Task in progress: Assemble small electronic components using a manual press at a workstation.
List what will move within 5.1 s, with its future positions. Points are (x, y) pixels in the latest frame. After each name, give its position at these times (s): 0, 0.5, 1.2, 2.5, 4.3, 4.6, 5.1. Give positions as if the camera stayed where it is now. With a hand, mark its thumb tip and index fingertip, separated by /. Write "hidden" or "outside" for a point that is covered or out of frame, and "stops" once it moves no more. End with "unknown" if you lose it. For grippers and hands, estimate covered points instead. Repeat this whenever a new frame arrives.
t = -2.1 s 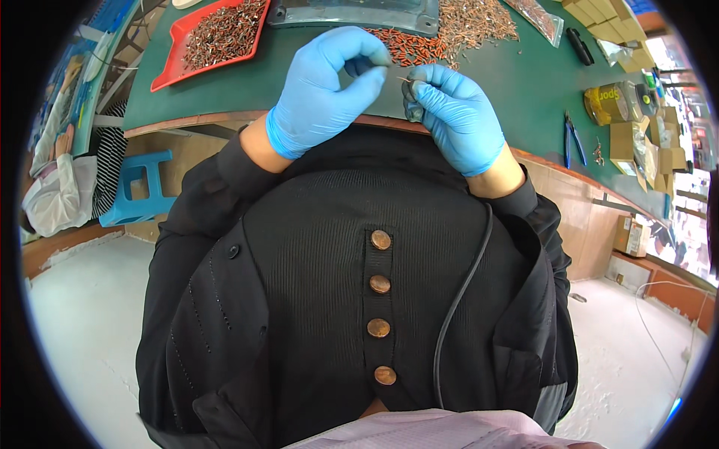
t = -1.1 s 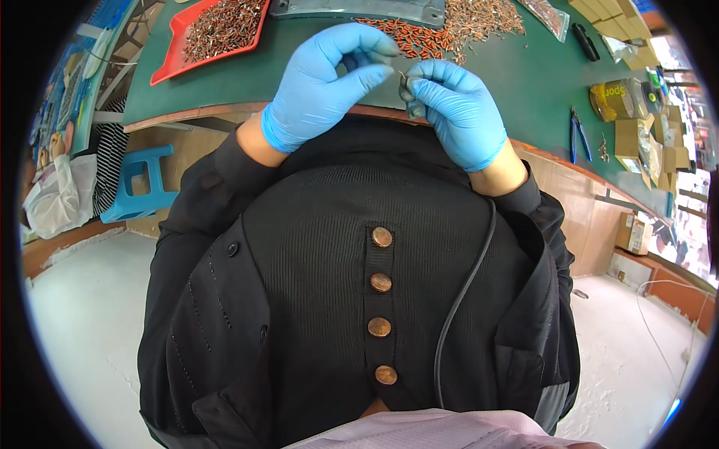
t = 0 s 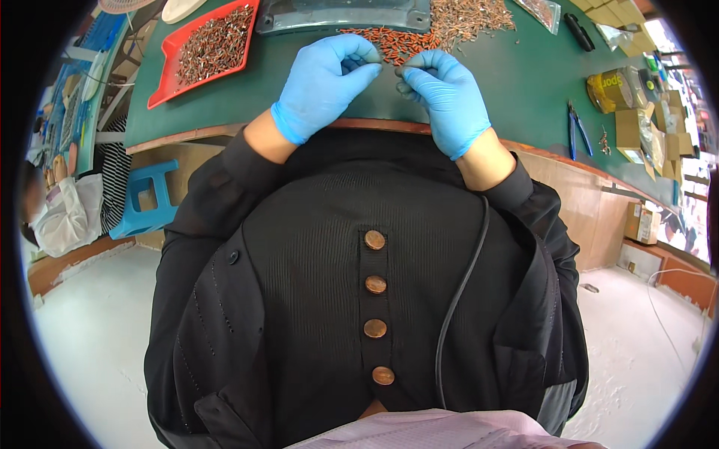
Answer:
thin copper terminal: (398, 70) (388, 60) (383, 60) (365, 29) outside stops
small red cylindrical component: (381, 63) (383, 63) (372, 59) (354, 37) outside outside outside
left hand: (374, 71)/(374, 63) (376, 71)/(378, 58) (355, 65)/(370, 47) (345, 50)/(346, 36) outside outside outside
right hand: (404, 74)/(403, 69) (394, 63)/(398, 57) (393, 64)/(395, 54) (369, 35)/(373, 25) outside stops

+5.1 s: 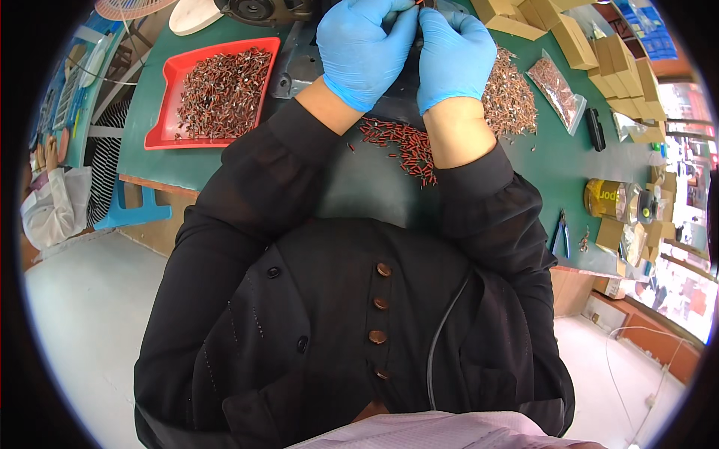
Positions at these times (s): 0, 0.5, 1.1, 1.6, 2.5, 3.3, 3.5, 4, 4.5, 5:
thin copper terminal: (425, 4) hidden hidden hidden hidden (383, 91) (335, 118) hidden hidden hidden
small red cylindrical component: (419, 2) hidden hidden hidden hidden (370, 95) (323, 116) hidden hidden hidden
left hand: (415, 8)/(414, 5) (416, 8)/(413, 3) (409, 12)/(404, 4) (418, 9)/(417, 5) (421, 0)/outside (357, 108)/(368, 102) (310, 131)/(318, 117) (261, 120)/(260, 110) (340, 156)/(342, 147) (368, 165)/(369, 161)
right hand: (428, 11)/(427, 16) (427, 12)/(427, 18) (426, 10)/(426, 18) (428, 12)/(427, 18) (426, 8)/(425, 14) (464, 123)/(457, 121) (460, 176)/(458, 168) (424, 193)/(430, 185) (445, 185)/(449, 180) (504, 160)/(507, 144)

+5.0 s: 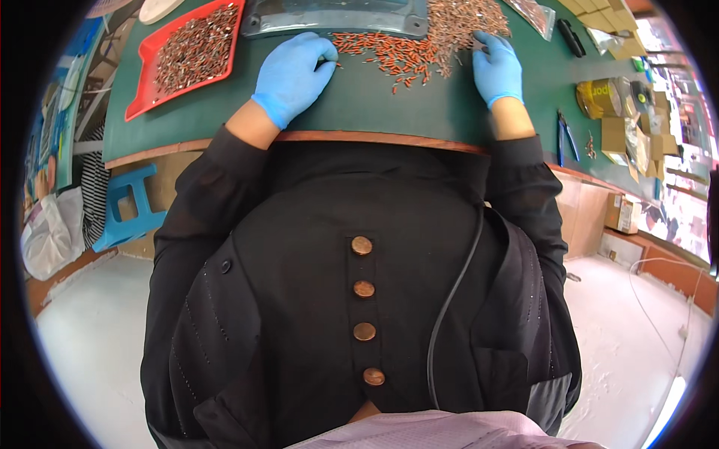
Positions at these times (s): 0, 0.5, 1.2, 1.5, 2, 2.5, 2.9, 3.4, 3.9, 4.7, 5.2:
small heap of copper terminals: (458, 39) (438, 55) (432, 79) stops
thin copper terminal: hidden hidden hidden hidden hidden hidden hidden hidden hidden (433, 70) (408, 90)
left hand: (329, 62)/(329, 60) (398, 79)/(416, 71) (393, 81)/(393, 74) (396, 80)/(393, 76) (397, 77)/(396, 71) (394, 77)/(395, 70) (395, 76)/(396, 70) (394, 77)/(398, 70) (391, 78)/(397, 71) (405, 78)/(406, 66) (389, 97)/(391, 86)
right hand: (478, 48)/(476, 33) (451, 57)/(444, 40) (457, 74)/(456, 64) (465, 86)/(468, 78) (468, 82)/(472, 76) (461, 92)/(464, 85) (462, 91)/(462, 88) (465, 91)/(471, 84) (461, 90)/(466, 87) (437, 75)/(439, 67) (413, 100)/(414, 80)

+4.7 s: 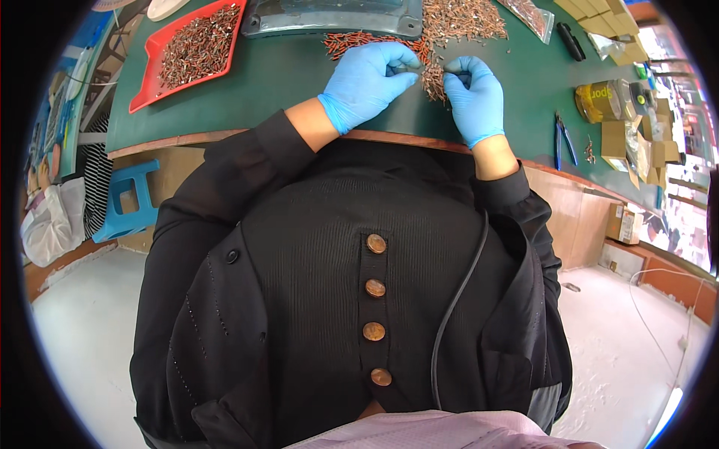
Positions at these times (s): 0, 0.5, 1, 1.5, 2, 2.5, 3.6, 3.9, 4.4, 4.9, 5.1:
thin copper terminal: (443, 71) (419, 88) (406, 76) (391, 62) (396, 57) (371, 28) outside outside outside hidden hidden
small red cylindrical component: (421, 71) (409, 70) (394, 69) (374, 68) (378, 87) (360, 39) outside outside outside hidden hidden
left hand: (415, 77)/(416, 66) (400, 94)/(403, 84) (403, 148)/(403, 138) (368, 81)/(373, 59) (376, 80)/(374, 55) (353, 47)/(357, 39) outside outside outside (190, 45)/(186, 41) (194, 54)/(190, 50)
right hand: (446, 75)/(448, 68) (424, 98)/(425, 79) (440, 140)/(442, 130) (399, 70)/(396, 66) (400, 63)/(409, 58) (377, 38)/(389, 32) outside outside outside (473, 92)/(474, 85) (471, 111)/(472, 103)

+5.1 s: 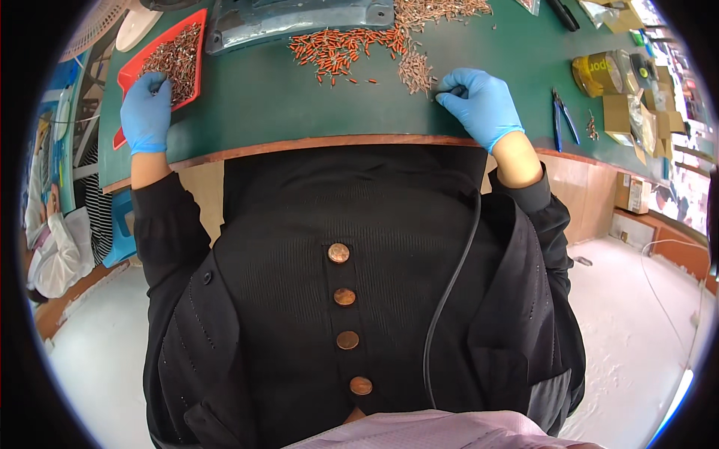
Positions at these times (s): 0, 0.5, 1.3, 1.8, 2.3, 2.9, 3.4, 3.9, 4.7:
thin copper terminal: hidden hidden (432, 70) (395, 70) (394, 75) (390, 55) (376, 39) outside outside
small red cylindrical component: (372, 81) (372, 81) (385, 69) (391, 72) (389, 72) (378, 53) (371, 47) outside outside
left hand: (170, 79)/(166, 76) (374, 81)/(371, 77) (377, 75)/(392, 61) (384, 80)/(391, 65) (376, 75)/(385, 60) (349, 54)/(364, 40) (350, 57)/(354, 40) outside outside
right hand: (446, 97)/(447, 88) (450, 103)/(450, 95) (448, 70)/(434, 61) (415, 71)/(405, 63) (398, 82)/(396, 65) (405, 63)/(399, 52) (383, 49)/(383, 40) outside outside

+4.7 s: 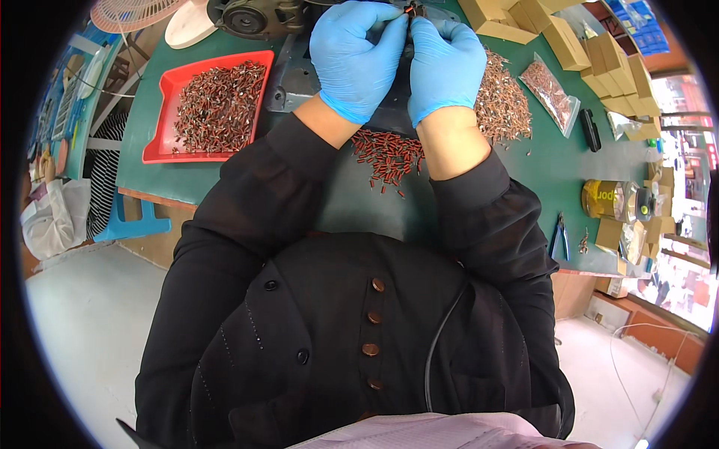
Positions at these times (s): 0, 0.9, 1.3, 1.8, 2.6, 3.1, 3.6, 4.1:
thin copper terminal: (413, 10) (407, 47) (313, 113) hidden hidden hidden hidden hidden
small red cylindrical component: (407, 10) (400, 46) (302, 113) hidden hidden hidden hidden hidden
thin copper terminal: hidden hidden hidden hidden (452, 211) (453, 221) (449, 227) (433, 215)
left hand: (410, 17)/(405, 17) (393, 55)/(389, 47) (285, 124)/(288, 114) (300, 147)/(298, 137) (441, 220)/(446, 210) (447, 224)/(449, 213) (438, 229)/(446, 218) (415, 213)/(417, 205)
right hand: (418, 23)/(419, 27) (436, 81)/(432, 76) (489, 180)/(487, 170) (475, 167)/(480, 163) (457, 214)/(460, 211) (460, 220)/(466, 213) (457, 230)/(445, 222) (441, 224)/(442, 215)

